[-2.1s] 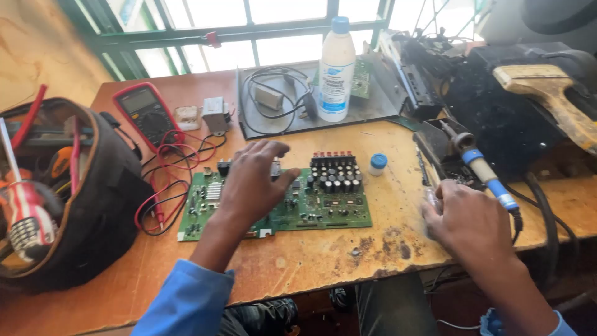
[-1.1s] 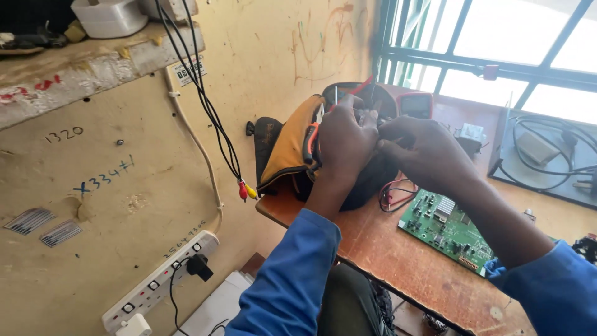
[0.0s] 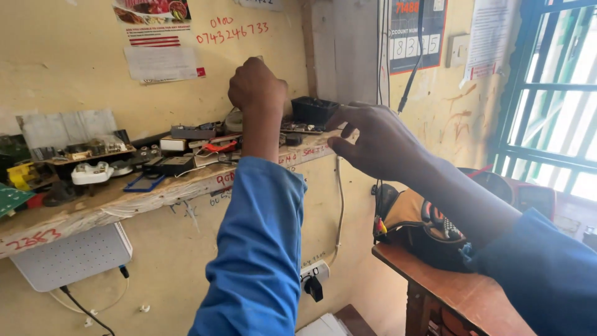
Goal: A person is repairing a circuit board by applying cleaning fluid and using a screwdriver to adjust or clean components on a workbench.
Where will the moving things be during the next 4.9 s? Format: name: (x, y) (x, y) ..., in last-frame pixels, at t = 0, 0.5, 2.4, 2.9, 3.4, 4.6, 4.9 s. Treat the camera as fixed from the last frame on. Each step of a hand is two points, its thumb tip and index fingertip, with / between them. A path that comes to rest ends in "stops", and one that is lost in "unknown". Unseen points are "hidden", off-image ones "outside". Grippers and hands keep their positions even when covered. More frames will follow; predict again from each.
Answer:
left hand: (274, 86)/(262, 69) (283, 94)/(281, 92) unknown
right hand: (333, 139)/(330, 133) (389, 179)/(381, 165) unknown

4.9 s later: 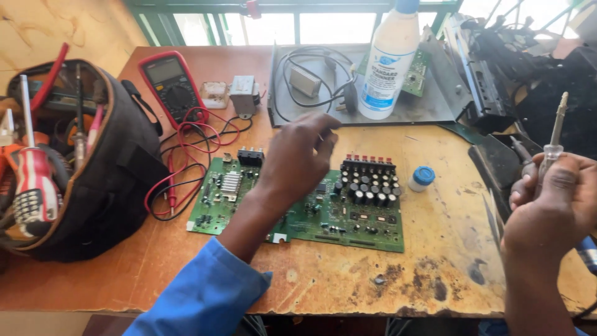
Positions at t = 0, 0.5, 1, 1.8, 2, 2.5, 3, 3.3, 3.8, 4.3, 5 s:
clear-handled screwdriver with bare metal shaft: (552, 152) (445, 163) (442, 166) (449, 169) (453, 167) (513, 182) (487, 222) (497, 228) (490, 218) (412, 166) (372, 128)
aluminium heat sink block: (305, 81) (305, 81) (311, 83) (348, 108) (361, 116) (405, 145) (434, 209) (442, 208) (437, 208) (434, 205) (427, 201)
small white paste jar: (419, 182) (419, 182) (419, 182) (419, 182) (419, 182) (419, 182) (421, 182) (421, 182) (413, 147) (354, 190) (346, 167)
small blue jar cap: (424, 175) (424, 175) (424, 175) (424, 175) (424, 175) (424, 175) (426, 176) (427, 176) (419, 142) (365, 186) (349, 162)
left hand: (333, 137)/(339, 127) (252, 96)/(255, 87) (314, 80)/(297, 62) (323, 33)/(299, 44) (317, 37)/(297, 58) (412, 96)/(410, 168) (448, 164)/(421, 243) (414, 154)/(414, 160) (428, 162)/(420, 155) (372, 208)/(349, 183) (339, 167)/(338, 182)
right hand: (570, 162)/(546, 166) (456, 162)/(448, 182) (455, 164)/(445, 181) (449, 175)/(445, 192) (452, 174)/(446, 192) (423, 221)/(473, 191) (411, 237)/(462, 209) (439, 234)/(478, 227) (435, 230)/(474, 233) (369, 184)/(404, 192) (359, 147)/(367, 158)

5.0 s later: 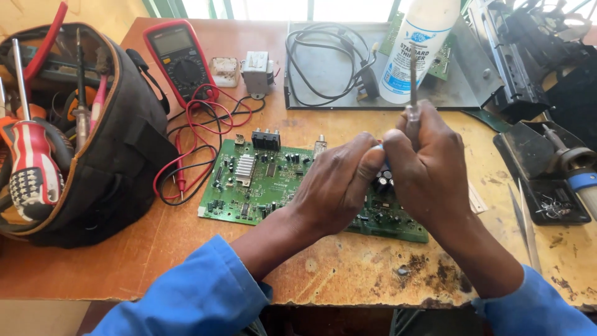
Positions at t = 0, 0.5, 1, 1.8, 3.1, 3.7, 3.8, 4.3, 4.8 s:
clear-handled screwdriver with bare metal shaft: (412, 112) (381, 96) (362, 118) (404, 77) (360, 86) (359, 114) (355, 118) (296, 278) (296, 278)
small white paste jar: (378, 154) (347, 152) (348, 161) (374, 126) hidden (353, 137) (341, 143) (331, 120) (316, 108)
small blue jar cap: (382, 148) hidden hidden hidden hidden (366, 134) (362, 131) (343, 119) (325, 106)
left hand: (379, 153)/(371, 170) (329, 120)/(346, 162) (343, 126)/(348, 163) (355, 184)/(342, 185) (352, 100)/(345, 131) (359, 133)/(357, 147) (338, 116)/(348, 138) (315, 100)/(335, 132) (300, 86)/(317, 126)
right hand: (395, 133)/(403, 145) (353, 115)/(377, 133) (355, 123)/(369, 124) (387, 92)/(400, 109) (361, 93)/(358, 146) (339, 127)/(375, 131) (347, 129)/(378, 116) (340, 113)/(357, 131) (324, 124)/(346, 141)

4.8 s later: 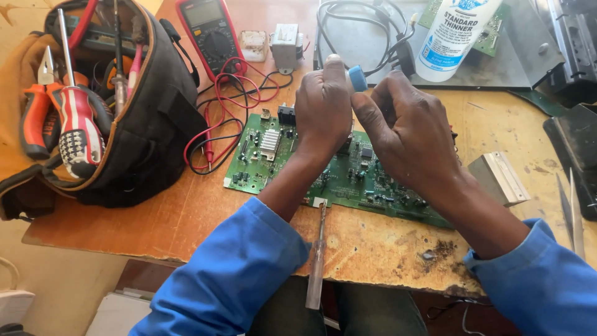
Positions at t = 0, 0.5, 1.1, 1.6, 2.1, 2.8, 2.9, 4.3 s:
clear-handled screwdriver with bare metal shaft: (319, 252) (319, 252) (319, 252) (319, 252) (319, 252) (322, 264) (319, 270) (427, 156)
small white paste jar: (347, 81) (362, 87) (346, 117) (339, 124) (305, 84) (318, 82) (326, 85) (372, 135)
small blue jar cap: (357, 78) (373, 84) (359, 115) (352, 125) (325, 154) (318, 159) (318, 159) hidden
left hand: (331, 56)/(347, 100) (352, 60)/(344, 108) (340, 85)/(336, 122) (336, 104)/(339, 126) (294, 59)/(304, 92) (303, 52)/(327, 98) (311, 55)/(335, 102) (369, 105)/(383, 134)
right hand: (355, 96)/(377, 116) (364, 91)/(384, 111) (352, 128)/(350, 107) (346, 127)/(342, 121) (325, 171)/(339, 156) (318, 273)/(304, 282) (340, 273)/(307, 282) (434, 164)/(438, 151)

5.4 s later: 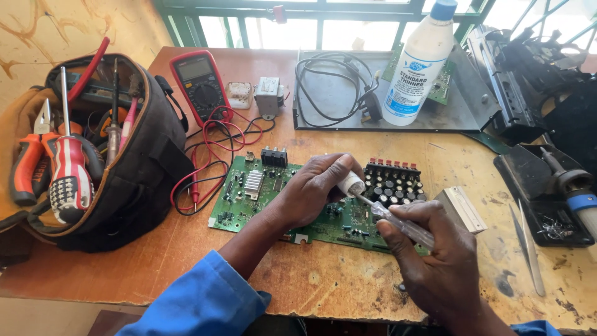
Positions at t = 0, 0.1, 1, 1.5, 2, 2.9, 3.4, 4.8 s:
clear-handled screwdriver with bare metal shaft: (384, 214) (384, 209) (390, 206) (430, 201) (447, 238) (448, 246) (443, 245) (453, 245)
small white paste jar: (350, 184) (350, 182) (348, 179) (349, 177) (359, 186) (365, 200) stops
left hand: (350, 157)/(361, 186) (349, 155)/(358, 183) (346, 153)/(357, 180) (346, 152)/(356, 180) (357, 162)/(359, 190) (362, 176)/(354, 202) (362, 177)/(352, 199) (362, 176)/(352, 197)
right hand: (385, 226)/(394, 218) (385, 223)/(395, 217) (392, 220)/(405, 210) (445, 212)/(448, 209) (454, 237)/(456, 241) (446, 257)/(453, 255) (440, 254)/(450, 251) (450, 255)/(463, 245)

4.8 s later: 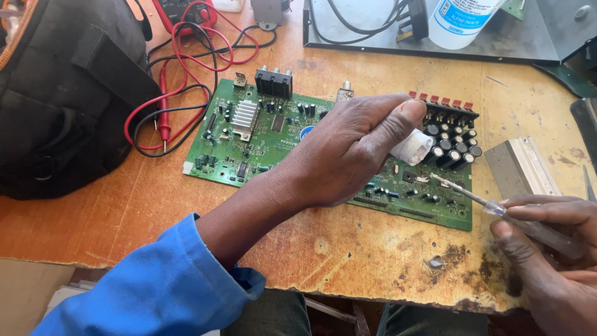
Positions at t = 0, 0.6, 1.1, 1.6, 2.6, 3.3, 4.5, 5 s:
clear-handled screwdriver with bare metal shaft: (497, 209) (480, 205) (487, 208) (484, 207) (490, 203) (450, 193) (504, 218) (506, 218)
left hand: (418, 108)/(390, 143) (419, 110)/(391, 144) (419, 110)/(396, 144) (421, 109)/(392, 145) (422, 102)/(394, 148) (418, 108)/(410, 155) (417, 103)/(392, 151) (417, 103)/(396, 154)
right hand: (498, 224)/(518, 212) (482, 217)/(494, 210) (488, 220)/(502, 215) (486, 219)/(500, 214) (490, 226)/(517, 195) (461, 195)/(461, 189) (502, 237)/(506, 205) (508, 224)/(508, 214)

